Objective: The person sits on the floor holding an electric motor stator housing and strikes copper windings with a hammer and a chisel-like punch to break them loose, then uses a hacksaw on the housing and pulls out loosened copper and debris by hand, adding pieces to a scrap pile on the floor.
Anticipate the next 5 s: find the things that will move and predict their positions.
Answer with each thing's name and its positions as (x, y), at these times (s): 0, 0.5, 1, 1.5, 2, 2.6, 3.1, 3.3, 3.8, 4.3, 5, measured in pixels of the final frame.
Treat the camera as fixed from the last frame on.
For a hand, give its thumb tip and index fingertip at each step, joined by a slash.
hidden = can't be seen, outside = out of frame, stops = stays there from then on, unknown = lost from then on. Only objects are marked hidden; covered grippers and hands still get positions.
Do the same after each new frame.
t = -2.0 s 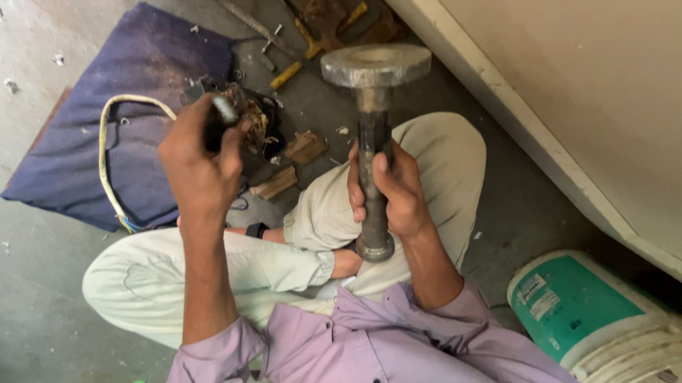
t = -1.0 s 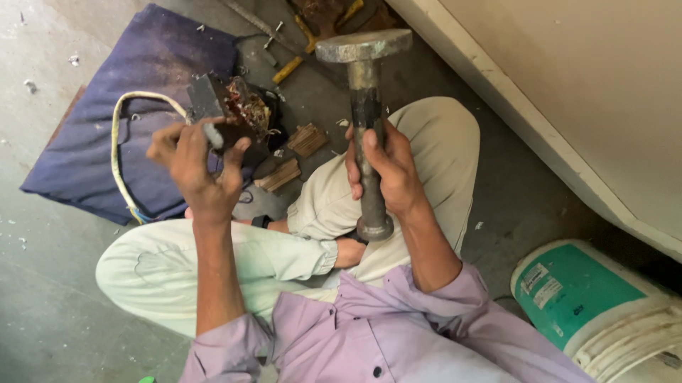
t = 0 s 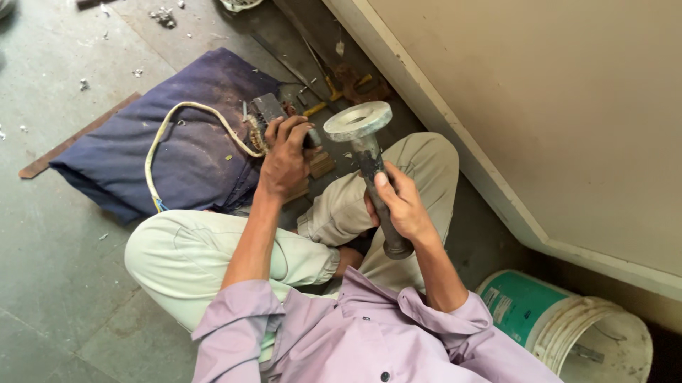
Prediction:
metal hammer with round disc head: (372, 170) (384, 171) (448, 148) (482, 150) (483, 134) (621, 173) (426, 148) (403, 148) (384, 150) (381, 149) (377, 150)
dark flat steel chisel: (302, 138) (304, 134) (307, 135) (310, 135) (312, 133) (314, 135) (304, 145) (239, 146) (252, 171) (256, 177) (241, 201)
motor stator with copper windings and white cable: (271, 119) (271, 119) (271, 119) (271, 119) (271, 119) (271, 119) (271, 119) (271, 119) (275, 138) (273, 140) (255, 160)
left hand: (316, 148)/(309, 126) (320, 141)/(308, 120) (320, 146)/(309, 121) (324, 143)/(310, 120) (328, 144)/(310, 117) (322, 142)/(312, 123) (323, 151)/(305, 128) (255, 142)/(240, 133) (285, 170)/(261, 153) (288, 172)/(276, 162) (219, 147)/(241, 152)
right hand: (380, 176)/(365, 180) (387, 182)/(380, 178) (431, 174)/(421, 164) (460, 177)/(443, 177) (448, 173)/(444, 157) (515, 194)/(486, 173) (428, 155)/(406, 165) (417, 139)/(390, 154) (393, 146)/(369, 162) (382, 147)/(368, 161) (367, 157)/(365, 163)

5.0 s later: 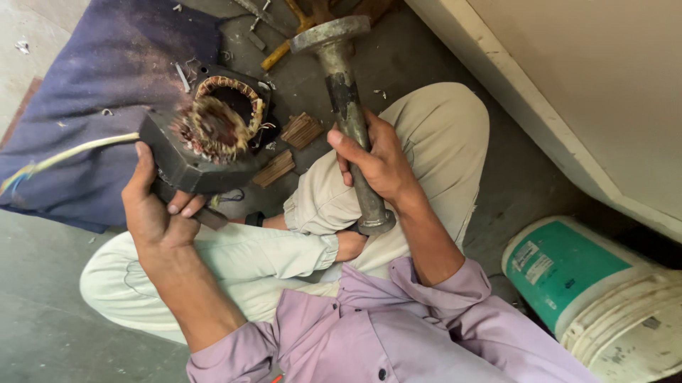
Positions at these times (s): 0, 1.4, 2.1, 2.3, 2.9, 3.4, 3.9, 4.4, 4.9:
metal hammer with round disc head: (350, 117) (350, 113) (351, 118) (357, 128) (671, 194) outside (592, 73) (401, 101) (447, 68)
dark flat steel chisel: (192, 205) (173, 116) (218, 109) (229, 97) (234, 72) (241, 70) (240, 75) (239, 74) (239, 79)
motor stator with copper windings and white cable: (200, 144) (235, 109) (225, 118) stops
left hand: (140, 147)/(175, 142) (165, 93)/(141, 102) (242, 105)/(221, 77) (241, 105)/(222, 75) (254, 87)/(230, 58) (258, 80)/(235, 54) (251, 83)/(224, 55) stops
right hand: (332, 135)/(337, 135) (330, 138)/(332, 124) (333, 141)/(339, 133) (345, 154)/(342, 130) (438, 200)/(465, 207) (515, 179)/(510, 181) (458, 143)/(481, 136) (373, 162)/(380, 137) (407, 149)/(426, 120)

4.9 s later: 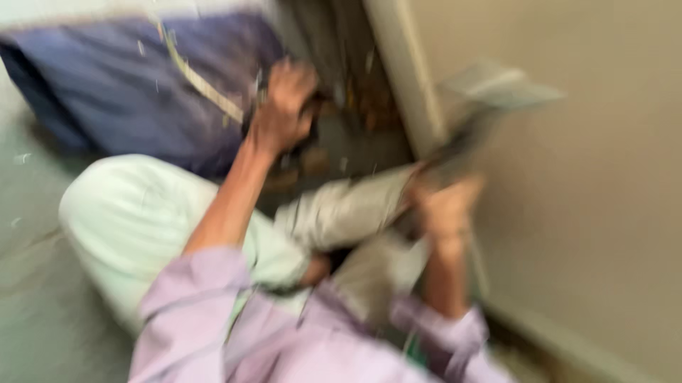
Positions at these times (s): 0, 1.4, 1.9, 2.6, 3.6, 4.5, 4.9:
metal hammer with round disc head: (458, 144) (451, 175) (373, 176) (358, 179) (430, 141) outside (615, 129)
dark flat steel chisel: (314, 103) (300, 72) (267, 63) (280, 88) (316, 94) (320, 97) (312, 102)
left hand: (316, 107)/(317, 84) (317, 86)/(309, 69) (284, 70)/(264, 54) (299, 95)/(289, 82) (327, 103)/(321, 82) (325, 105)/(319, 84) (322, 108)/(315, 87)
right hand: (421, 179)/(432, 171) (418, 191)/(425, 189) (351, 188)/(355, 186) (340, 193)/(344, 190) (424, 171)/(423, 148) outside/(643, 183) (517, 167)/(511, 182)

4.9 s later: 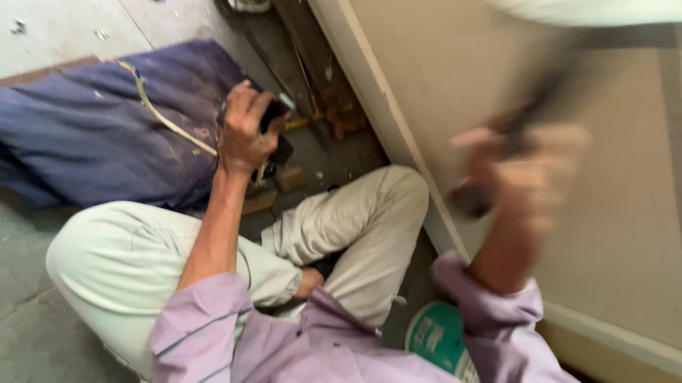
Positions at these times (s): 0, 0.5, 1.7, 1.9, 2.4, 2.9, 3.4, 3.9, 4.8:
metal hammer with round disc head: (538, 101) (458, 98) (363, 165) (480, 120) (332, 185) (383, 172) (345, 187) (355, 196) (340, 199)
dark flat steel chisel: (273, 113) (272, 113) (274, 119) (158, 148) (53, 160) (149, 143) hidden hidden hidden
motor stator with copper windings and white cable: (256, 138) (256, 138) (256, 138) (256, 138) (256, 138) (256, 138) (259, 144) (255, 161) (246, 157)
left hand: (284, 117)/(273, 98) (278, 117)/(267, 95) (288, 137)/(259, 100) (186, 130)/(153, 110) (48, 139)/(47, 127) (171, 131)/(157, 122) (289, 145)/(232, 127) (269, 184)/(246, 141) (261, 190)/(238, 135)
right hand: (464, 147)/(463, 160) (429, 153)/(435, 143) (357, 190)/(365, 178) (433, 168)/(443, 153) (319, 202)/(319, 190) (364, 192)/(372, 186) (330, 203)/(336, 202) (337, 207)/(344, 210) (323, 204)/(328, 208)

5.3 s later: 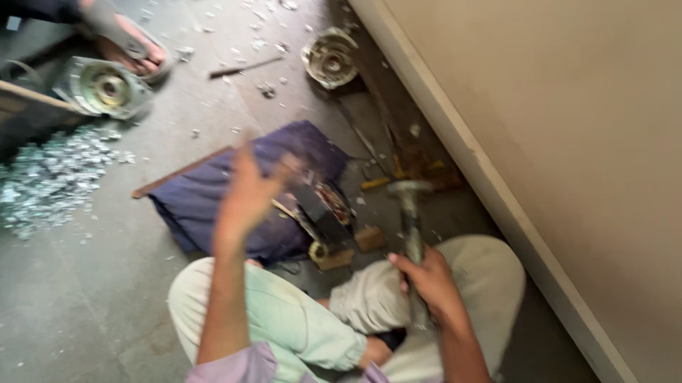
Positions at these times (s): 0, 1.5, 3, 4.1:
left hand: (296, 166)/(259, 141) (328, 238)/(301, 207) (284, 154)/(281, 154) (321, 150)/(320, 137)

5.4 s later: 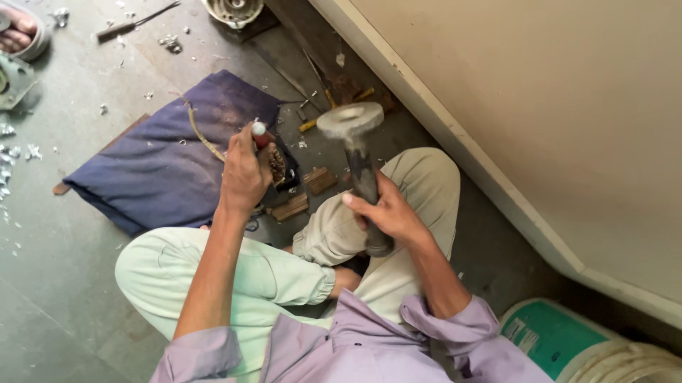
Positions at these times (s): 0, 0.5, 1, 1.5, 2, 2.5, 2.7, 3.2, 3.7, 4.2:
metal hammer with round disc head: (364, 176) (323, 178) (348, 179) (352, 170) (362, 165) (374, 173) outside outside outside (370, 170)
red chisel punch: (260, 138) (263, 144) (266, 135) (267, 135) (278, 141) (278, 144) (278, 144) (278, 144) (284, 147) (273, 159)
left hand: (270, 146)/(258, 124) (282, 144)/(271, 129) (286, 142)/(275, 124) (282, 146)/(279, 129) (293, 143)/(285, 128) (296, 148)/(286, 133) (291, 147)/(281, 132) (289, 149)/(278, 134) (295, 153)/(286, 138) (290, 164)/(278, 149)
right hand: (347, 199)/(349, 184) (306, 205)/(321, 179) (333, 209)/(345, 196) (342, 204)/(357, 204) (356, 207)/(361, 204) (371, 204)/(380, 214) outside outside outside (352, 205)/(362, 200)

